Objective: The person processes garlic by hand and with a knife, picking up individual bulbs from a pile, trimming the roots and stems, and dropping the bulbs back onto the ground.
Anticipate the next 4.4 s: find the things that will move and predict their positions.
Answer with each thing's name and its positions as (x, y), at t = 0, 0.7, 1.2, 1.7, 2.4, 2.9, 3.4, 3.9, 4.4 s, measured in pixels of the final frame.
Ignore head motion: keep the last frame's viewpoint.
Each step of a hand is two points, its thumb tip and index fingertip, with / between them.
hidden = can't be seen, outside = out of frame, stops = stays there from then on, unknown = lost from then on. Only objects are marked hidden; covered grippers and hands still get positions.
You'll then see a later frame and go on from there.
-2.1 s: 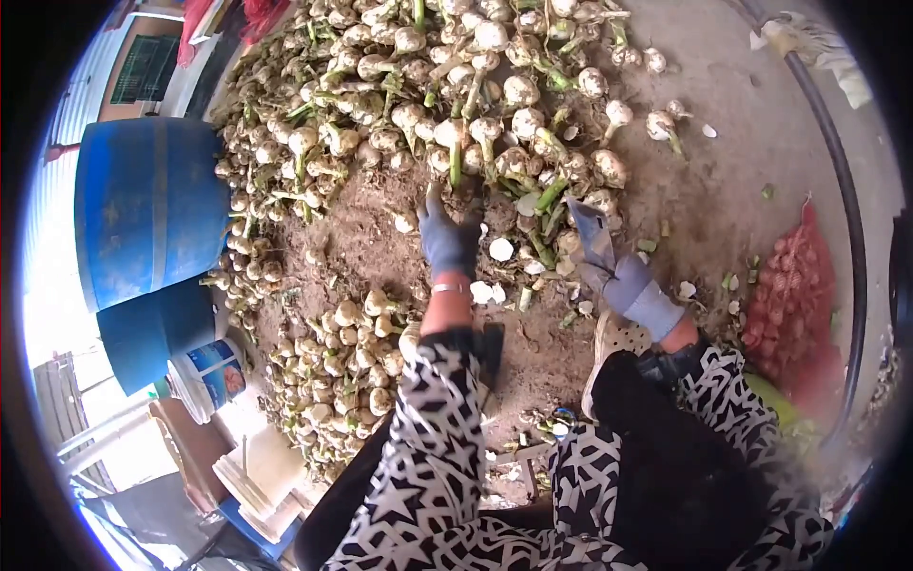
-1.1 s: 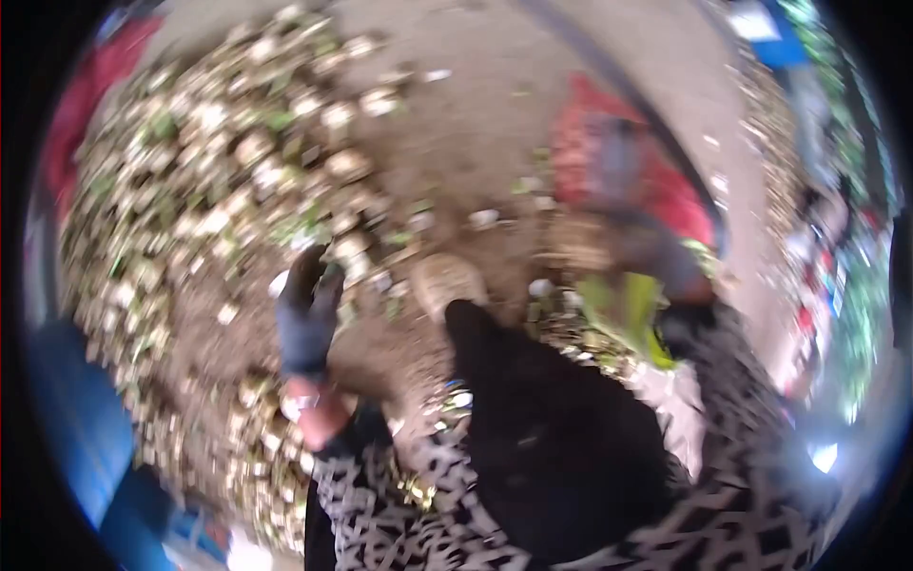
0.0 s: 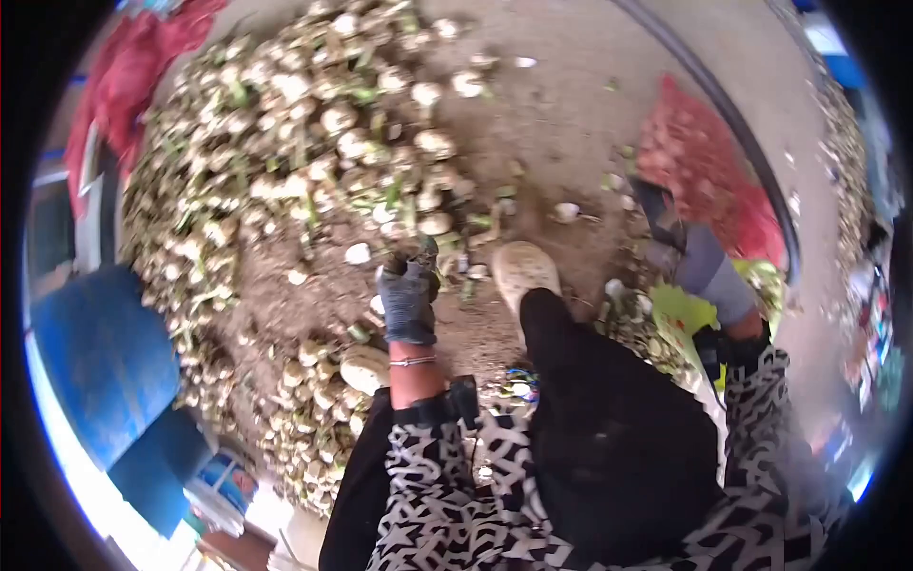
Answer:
wide-bladed knife: (656, 208) (689, 174) (483, 228) (461, 253) (507, 191) (502, 233) (454, 215) (471, 234) (456, 227)
garlic bulb: (435, 223) (440, 227) (444, 230) (445, 230) (476, 253) (343, 368) hidden hidden hidden
garlic bulb: (429, 198) (429, 198) (429, 198) (429, 198) (429, 198) (429, 198) (432, 246) (441, 273) (438, 295)
left hand: (433, 247)/(427, 254) (441, 228)/(412, 208) (447, 245)/(430, 215) (454, 251)/(426, 221) (493, 267)/(461, 220) (358, 361)/(345, 351) (443, 266)/(425, 240) (453, 286)/(431, 252) (446, 309)/(433, 274)
right hand: (644, 252)/(648, 238) (671, 222)/(670, 212) (507, 233)/(509, 223) (504, 245)/(487, 221) (501, 237)/(503, 244) (497, 233)/(493, 225) (472, 261)/(455, 256) (487, 240)/(472, 225) (468, 266)/(461, 260)

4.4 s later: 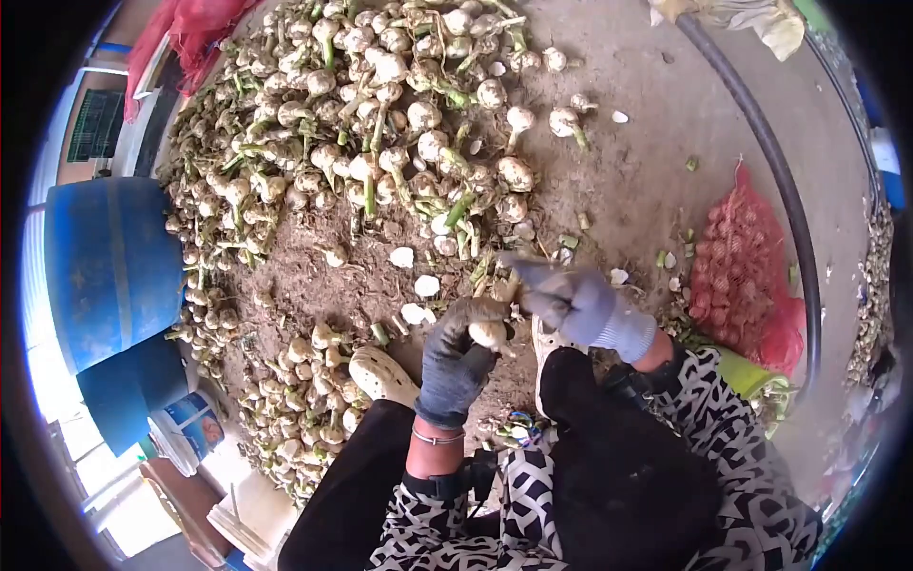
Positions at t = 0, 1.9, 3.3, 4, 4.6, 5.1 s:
wide-bladed knife: (525, 271) (555, 242) (476, 318) (528, 251) (538, 227) (498, 291)
garlic bulb: (511, 208) (504, 315) hidden hidden hidden hidden
garlic bulb: hidden (494, 237) (455, 295) (490, 326) hidden hidden
garlic bulb: (515, 174) (515, 174) (515, 174) (515, 174) (515, 174) (458, 279)
left hand: (494, 349)/(493, 313) (540, 346)/(498, 276) (466, 338)/(449, 282) (495, 337)/(478, 287) (350, 426)/(329, 402) (479, 311)/(461, 281)
right hand: (526, 313)/(519, 304) (538, 289)/(533, 291) (514, 299)/(496, 283) (515, 294)/(517, 303) (537, 216)/(539, 211) (505, 320)/(501, 315)

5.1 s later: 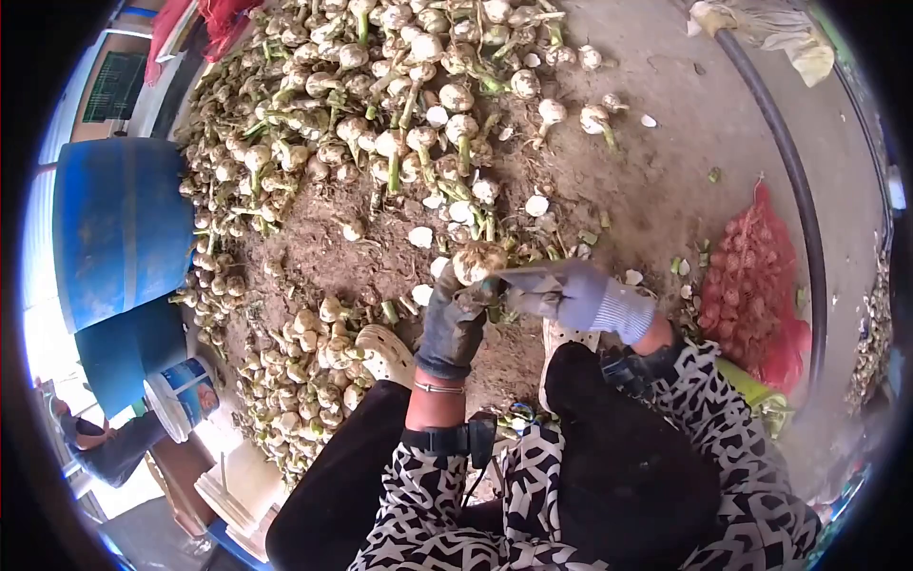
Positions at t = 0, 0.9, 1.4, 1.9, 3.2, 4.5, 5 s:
wide-bladed knife: (521, 277) (565, 244) (532, 245) (497, 247) (559, 259) (552, 254) (521, 249)
garlic bulb: (478, 263) (509, 301) hidden hidden hidden hidden hidden
garlic bulb: (485, 190) (485, 190) (485, 190) (466, 277) (498, 322) hidden hidden
left hand: (499, 296)/(483, 264) (536, 333)/(507, 273) (339, 389)/(325, 390) (481, 293)/(477, 272) (534, 332)/(504, 301) (529, 325)/(513, 283) (351, 382)/(350, 354)
right hand: (525, 306)/(521, 301) (544, 279)/(540, 280) (509, 223)/(509, 216) (494, 298)/(495, 289) (545, 299)/(538, 283) (534, 291)/(527, 287) (523, 255)/(528, 253)

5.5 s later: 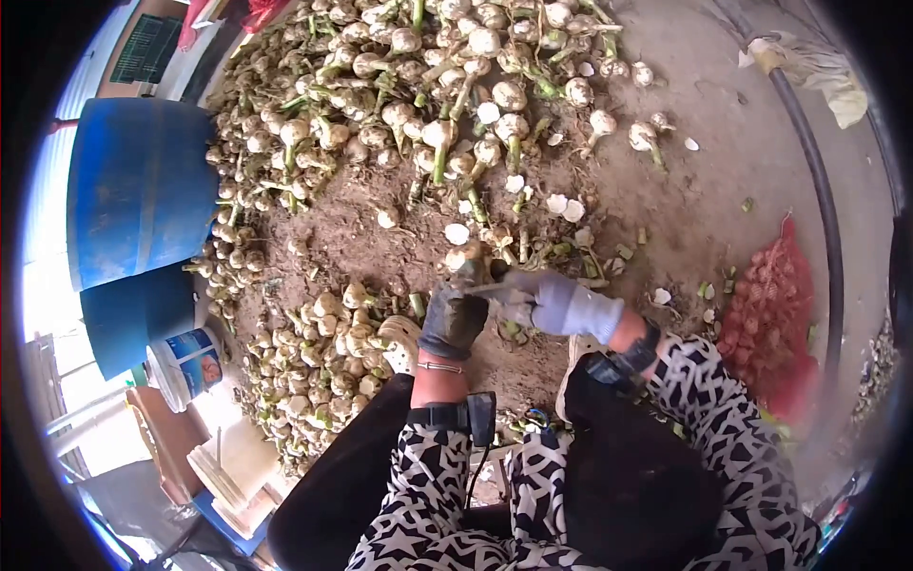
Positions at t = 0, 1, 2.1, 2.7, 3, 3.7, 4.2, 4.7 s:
wide-bladed knife: (492, 291) (587, 247) (578, 280) (621, 220) (622, 235) (522, 249) (591, 203) (586, 243)
garlic bulb: (464, 260) (544, 316) (558, 324) hidden hidden hidden hidden hidden
garlic bulb: (486, 150) (486, 150) (486, 150) (486, 150) (497, 167) (523, 216) (569, 245) hidden
left hand: (495, 288)/(483, 258) (562, 348)/(537, 293) (536, 331)/(545, 299) (363, 346)/(343, 339) (503, 170)/(473, 135) (540, 257)/(510, 215) (576, 283)/(550, 214) (381, 340)/(369, 338)
right hand: (505, 310)/(512, 309) (584, 282)/(586, 286) (589, 317)/(576, 304) (622, 252)/(612, 245) (627, 280)/(635, 288) (583, 255)/(579, 226) (587, 255)/(578, 247) (591, 273)/(599, 272)

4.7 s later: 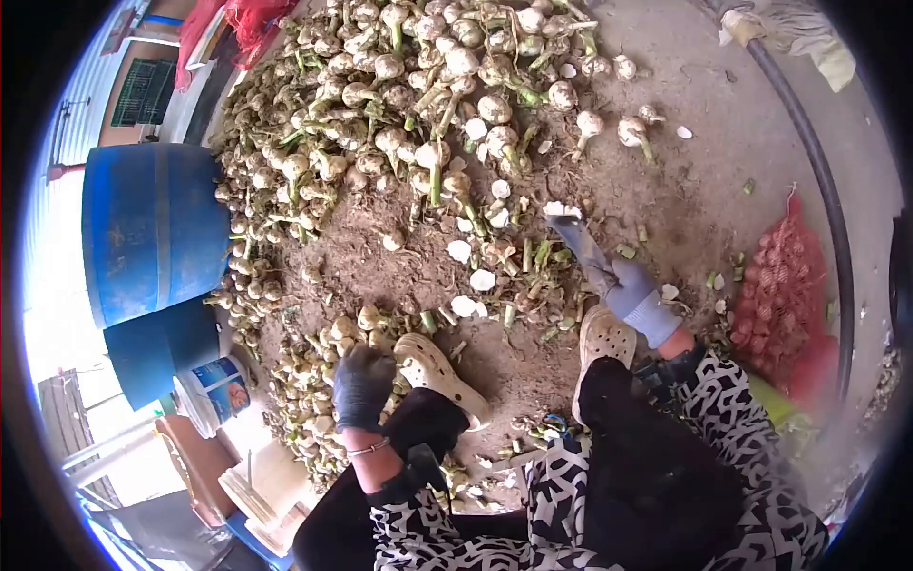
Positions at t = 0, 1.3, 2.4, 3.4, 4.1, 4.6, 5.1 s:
wide-bladed knife: (581, 248) (508, 287) (536, 312) (561, 242) (563, 243) (512, 239) (554, 246)
garlic bulb: (432, 154) (499, 262) (531, 281) (533, 296) hidden hidden hidden
garlic bulb: (456, 184) (456, 184) (456, 184) (456, 184) (456, 184) (493, 221) (558, 307)
left hand: (391, 359)/(380, 357) (532, 301)/(502, 256) (572, 314)/(510, 253) (544, 314)/(534, 273) (438, 224)/(422, 230) (514, 239)/(479, 203) (567, 308)/(549, 267)
right hand: (588, 278)/(597, 276) (558, 269)/(553, 249) (588, 298)/(588, 277) (571, 287)/(562, 281) (571, 272)/(579, 270) (562, 247)/(555, 230) (605, 252)/(602, 244)

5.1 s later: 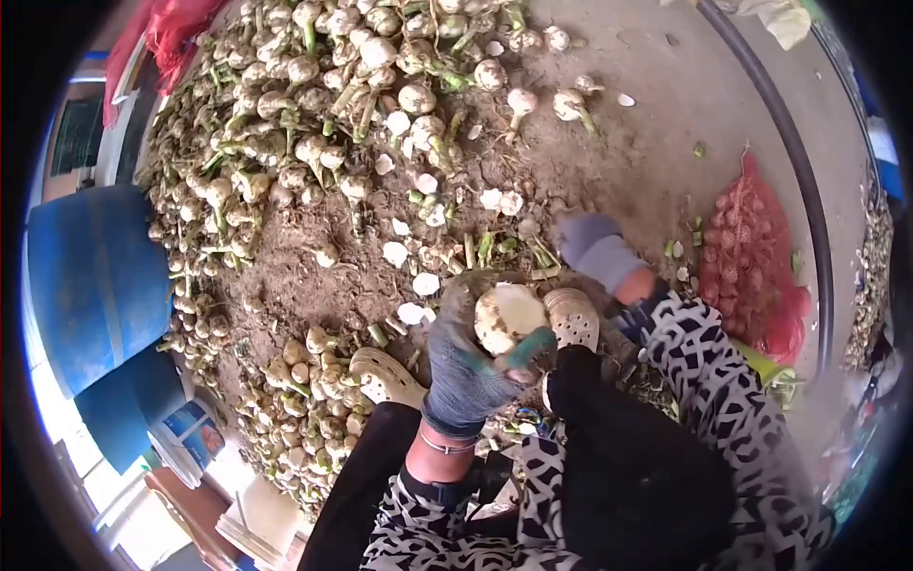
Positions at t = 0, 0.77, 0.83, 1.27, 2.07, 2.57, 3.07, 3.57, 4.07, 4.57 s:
wide-bladed knife: (496, 240) (548, 239) (541, 238) (503, 224) (514, 239) (522, 250) (502, 251) (453, 274) (440, 310) (497, 223)
garlic bulb: (354, 186) (354, 186) (354, 186) (361, 189) (493, 334) (459, 309) hidden hidden hidden hidden
small garlic bulb: (327, 256) (327, 256) (327, 256) (327, 256) (327, 256) (327, 256) (327, 256) (375, 275) (430, 285) (446, 325)
left hand: (519, 315)/(492, 272) (353, 369)/(339, 370) (325, 364)/(309, 371) (387, 194)/(358, 195) (456, 332)/(458, 275) (476, 323)/(454, 285) (315, 303)/(297, 277) (392, 285)/(376, 255) (453, 308)/(421, 279) (462, 338)/(452, 294)
right hand: (553, 237)/(549, 229) (553, 266)/(563, 266) (552, 264)/(566, 263) (516, 247)/(520, 243) (528, 258)/(529, 252) (514, 285)/(512, 280) (510, 281)/(527, 282) (472, 282)/(474, 275) (496, 287)/(482, 266) (505, 284)/(499, 287)

